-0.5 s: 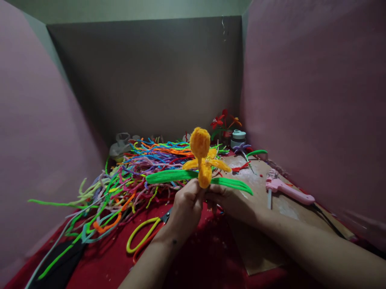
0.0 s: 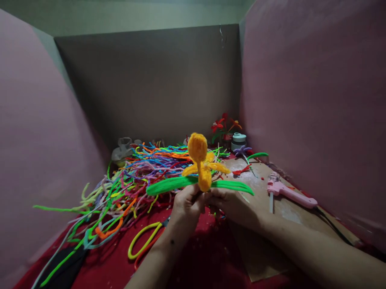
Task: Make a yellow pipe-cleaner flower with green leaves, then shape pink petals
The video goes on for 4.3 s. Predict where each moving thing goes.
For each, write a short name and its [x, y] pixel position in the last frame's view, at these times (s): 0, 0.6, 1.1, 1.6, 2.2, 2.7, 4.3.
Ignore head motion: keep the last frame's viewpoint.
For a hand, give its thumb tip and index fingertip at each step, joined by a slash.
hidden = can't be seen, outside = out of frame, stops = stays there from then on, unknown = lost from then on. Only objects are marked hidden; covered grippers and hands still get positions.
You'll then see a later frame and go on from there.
yellow pipe-cleaner flower with bud and green leaves: [203, 169] [188, 159] [188, 158] [175, 156] [177, 158] [180, 157] [194, 165]
purple pipe-cleaner flower with green leaf: [242, 151] [242, 151] [241, 151] [251, 107] [197, 152] [206, 148] [211, 159]
left hand: [208, 193]/[207, 202] [205, 189]/[199, 198] [203, 188]/[197, 196] [195, 183]/[195, 189] [197, 184]/[193, 192] [198, 185]/[195, 194] [204, 189]/[201, 195]
right hand: [204, 200]/[203, 206] [207, 195]/[204, 195] [241, 156]/[244, 154] [247, 131]/[246, 133] [199, 177]/[205, 183] [201, 175]/[204, 186] [203, 183]/[204, 183]

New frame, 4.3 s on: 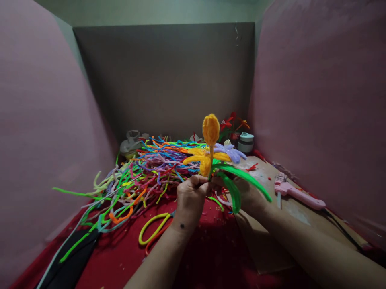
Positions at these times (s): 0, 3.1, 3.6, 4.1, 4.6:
yellow pipe-cleaner flower with bud and green leaves: [206, 159] [217, 160] [216, 165] [211, 156] [214, 156]
purple pipe-cleaner flower with green leaf: [228, 152] [236, 152] [240, 155] [238, 149] [238, 150]
left hand: [216, 182]/[212, 188] [213, 184]/[215, 189] [213, 188]/[216, 193] [222, 187]/[216, 194] [221, 188]/[218, 190]

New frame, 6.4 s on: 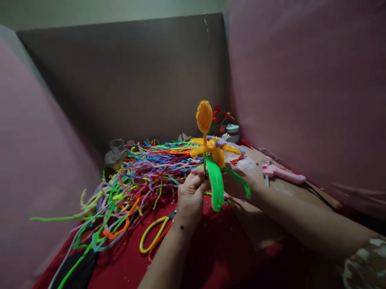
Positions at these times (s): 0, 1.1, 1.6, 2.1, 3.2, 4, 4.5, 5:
yellow pipe-cleaner flower with bud and green leaves: [209, 149] [161, 143] [164, 142] [166, 143] [192, 144] [198, 144] [202, 144] [200, 146]
purple pipe-cleaner flower with green leaf: [228, 145] [180, 134] [184, 133] [186, 134] [207, 140] [212, 141] [212, 140] [219, 141]
left hand: [209, 180]/[213, 184] [193, 172]/[195, 174] [194, 173]/[198, 173] [198, 174]/[200, 173] [209, 177]/[211, 185] [209, 177]/[211, 189] [211, 180]/[214, 189] [219, 188]/[220, 198]

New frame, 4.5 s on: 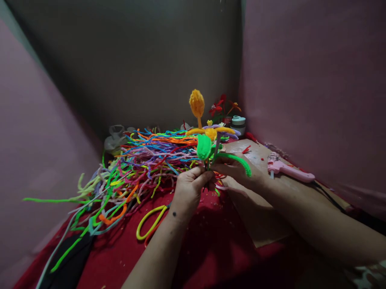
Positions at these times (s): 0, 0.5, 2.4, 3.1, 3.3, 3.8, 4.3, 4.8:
yellow pipe-cleaner flower with bud and green leaves: [207, 133] [204, 135] [228, 127] [226, 132] [224, 129] [244, 131] [240, 132] [238, 135]
purple pipe-cleaner flower with green leaf: [218, 128] [225, 131] [245, 130] [241, 138] [239, 136] [223, 130] [219, 130] [210, 128]
left hand: [214, 172]/[216, 182] [222, 181]/[222, 192] [214, 172]/[213, 163] [209, 176]/[214, 171] [210, 171]/[211, 168] [216, 171]/[214, 179] [213, 170]/[217, 168] [217, 172]/[215, 179]
right hand: [211, 167]/[207, 165] [214, 173]/[208, 177] unknown

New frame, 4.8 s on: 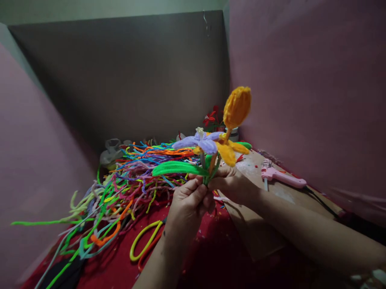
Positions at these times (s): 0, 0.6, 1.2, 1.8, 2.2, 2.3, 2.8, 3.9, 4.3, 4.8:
yellow pipe-cleaner flower with bud and green leaves: [227, 148] [217, 153] [211, 147] [211, 146] [203, 144] [204, 144] [193, 147] [220, 143] [216, 143] [217, 143]
purple pipe-cleaner flower with green leaf: [200, 142] [200, 146] [202, 139] [202, 139] [214, 140] [215, 141] [214, 145] [210, 142] [201, 140] [203, 140]
left hand: [209, 185]/[207, 191] [213, 196]/[214, 203] [210, 186]/[211, 187] [205, 183]/[208, 184] [203, 181]/[203, 185] [203, 180]/[202, 185] [208, 192]/[212, 197] [204, 182]/[203, 195] [206, 182]/[209, 190] [209, 182]/[214, 198]
right hand: [207, 183]/[198, 184] [211, 190]/[211, 194] [206, 176]/[203, 178] [203, 175]/[208, 182] [202, 187]/[201, 184] [203, 181]/[202, 181] [206, 187]/[199, 188] [206, 187]/[200, 183] [209, 185]/[201, 183] [207, 182]/[202, 183]

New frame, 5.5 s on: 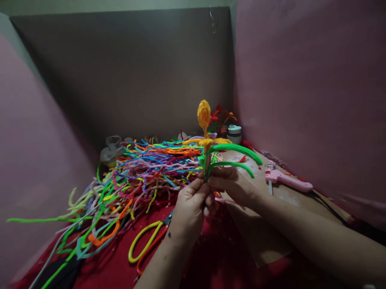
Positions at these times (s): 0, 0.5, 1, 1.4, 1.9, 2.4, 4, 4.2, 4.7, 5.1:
yellow pipe-cleaner flower with bud and green leaves: [206, 144] [206, 143] [215, 148] [216, 146] [222, 142] [227, 139] [217, 147] [213, 143] [210, 140] [224, 141]
purple pipe-cleaner flower with green leaf: [200, 139] [215, 141] [219, 141] [226, 145] [220, 140] [219, 142] [230, 147] [226, 144] [225, 139] [218, 141]
left hand: [213, 183]/[212, 190] [211, 185]/[215, 196] [215, 187]/[215, 186] [205, 188]/[211, 195] [215, 188]/[219, 196] [217, 188]/[222, 199] [210, 190]/[213, 200] [209, 186]/[213, 193] [213, 184]/[216, 196] [219, 187]/[221, 204]
right hand: [207, 181]/[209, 187] [210, 181]/[209, 193] [207, 183]/[207, 186] [206, 177]/[201, 184] [211, 181]/[202, 182] [211, 179]/[207, 187] [207, 182]/[201, 184] [207, 181]/[199, 184] [210, 179]/[200, 178] [211, 178]/[205, 185]

